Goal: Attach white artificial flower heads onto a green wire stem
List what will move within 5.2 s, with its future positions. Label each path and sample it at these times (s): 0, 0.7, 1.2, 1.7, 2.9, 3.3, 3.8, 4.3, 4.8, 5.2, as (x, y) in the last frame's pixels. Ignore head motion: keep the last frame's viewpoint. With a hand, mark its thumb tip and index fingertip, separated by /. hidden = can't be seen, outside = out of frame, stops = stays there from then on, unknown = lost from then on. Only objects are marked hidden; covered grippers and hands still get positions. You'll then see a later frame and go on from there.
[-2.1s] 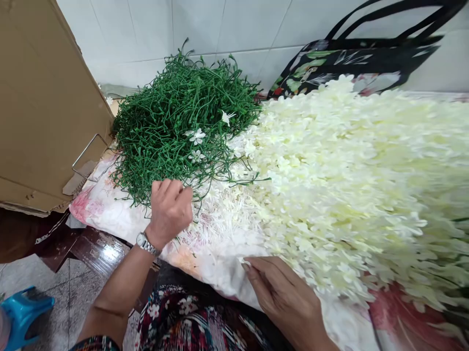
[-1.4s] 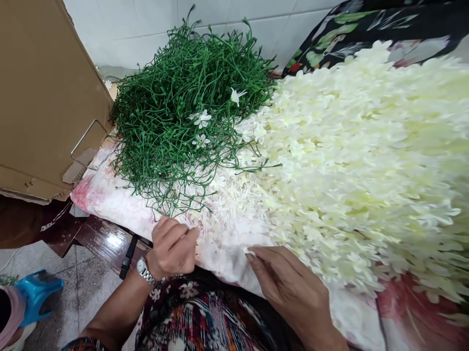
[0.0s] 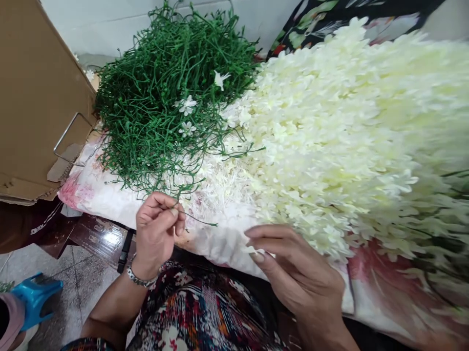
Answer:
green wire stem: (189, 215) (229, 238) (231, 238) (238, 247) (230, 242) (233, 248) (237, 249) (238, 247) (231, 239) (225, 244)
white artificial flower head: (254, 250) (248, 255) (263, 250) (252, 249) (238, 240) (247, 249) (247, 248) (246, 247) (239, 239) (208, 218)
left hand: (177, 212)/(172, 210) (227, 232)/(237, 233) (232, 239)/(246, 239) (238, 252)/(255, 254) (235, 243)/(233, 260) (234, 247)/(238, 261) (235, 250)/(241, 260) (235, 250)/(237, 262) (234, 240)/(233, 255) (217, 231)/(213, 233)
right hand: (251, 252)/(248, 249) (253, 260)/(245, 258) (272, 257)/(269, 256) (266, 256)/(257, 253) (248, 248)/(241, 245) (265, 258)/(257, 247) (260, 258)/(251, 251) (255, 252)/(249, 251) (256, 252)/(249, 241) (246, 262)/(238, 256)

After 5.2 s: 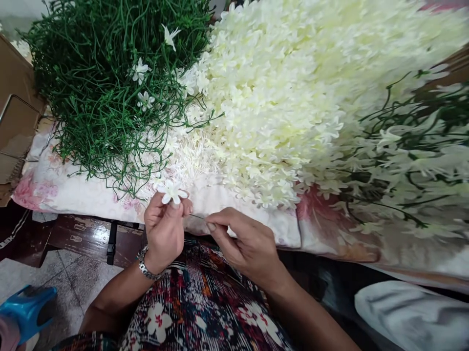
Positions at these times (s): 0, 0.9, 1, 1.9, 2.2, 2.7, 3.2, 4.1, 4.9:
green wire stem: (192, 214) (181, 205) (183, 203) (200, 199) (193, 200) (194, 201) (188, 201) (176, 210) (153, 204)
white artificial flower head: (171, 192) (162, 204) (162, 201) (186, 198) (179, 200) (181, 201) (177, 199) (155, 213) (128, 202)
white artificial flower head: hidden hidden hidden (211, 203) (209, 205) (206, 207) (205, 205) (184, 210) (162, 209)
left hand: (180, 202)/(178, 206) (187, 204)/(189, 208) (188, 202)/(190, 207) (210, 203)/(207, 205) (204, 202)/(203, 210) (207, 205)/(204, 208) (194, 201)/(197, 206) (181, 214)/(179, 213) (160, 209)/(160, 207)
right hand: (213, 227)/(206, 222) (239, 185)/(239, 186) (240, 182)/(237, 185) (221, 208)/(214, 203) (219, 210)/(212, 206) (216, 211)/(209, 207) (221, 207)/(216, 203) (192, 218)/(182, 210) (195, 191)/(193, 197)

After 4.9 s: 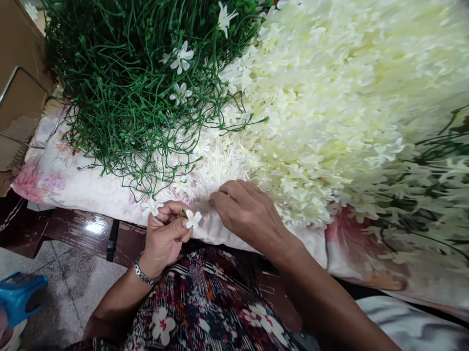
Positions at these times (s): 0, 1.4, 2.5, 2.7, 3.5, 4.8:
green wire stem: (181, 213) (206, 222) (220, 226) (223, 228) (225, 224) (223, 225)
white artificial flower head: (152, 208) (175, 217) (189, 230) (194, 235) (204, 229) (203, 226)
white artificial flower head: (193, 219) (215, 229) hidden hidden hidden hidden
white artificial flower head: hidden (226, 220) (242, 229) (239, 231) (233, 225) (232, 225)
left hand: (192, 219)/(188, 216) (219, 229)/(217, 225) (221, 228)/(227, 228) (224, 230)/(231, 234) (223, 225)/(228, 230) (222, 224)/(228, 229)
right hand: (222, 199)/(217, 205) (225, 234)/(226, 230) (248, 231)/(248, 229) (248, 232)/(242, 232) (239, 226)/(235, 228) (241, 233)/(236, 227)

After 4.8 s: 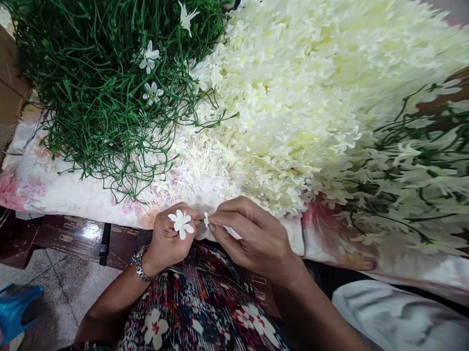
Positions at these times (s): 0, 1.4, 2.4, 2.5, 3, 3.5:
white artificial flower head: (181, 223) (176, 226) (189, 233) (188, 232) (185, 231) (185, 243)
white artificial flower head: (207, 220) (204, 216) (204, 215) (203, 217) (205, 219) (219, 216)
left hand: (198, 220)/(204, 225) (194, 220)/(200, 220) (193, 221)/(201, 220) (193, 222)/(202, 222) (195, 223)/(201, 225) (203, 225)/(209, 204)
right hand: (216, 227)/(209, 222) (217, 223)/(211, 216) (213, 219)/(206, 222) (213, 219)/(207, 222) (215, 222)/(207, 223) (230, 218)/(221, 218)

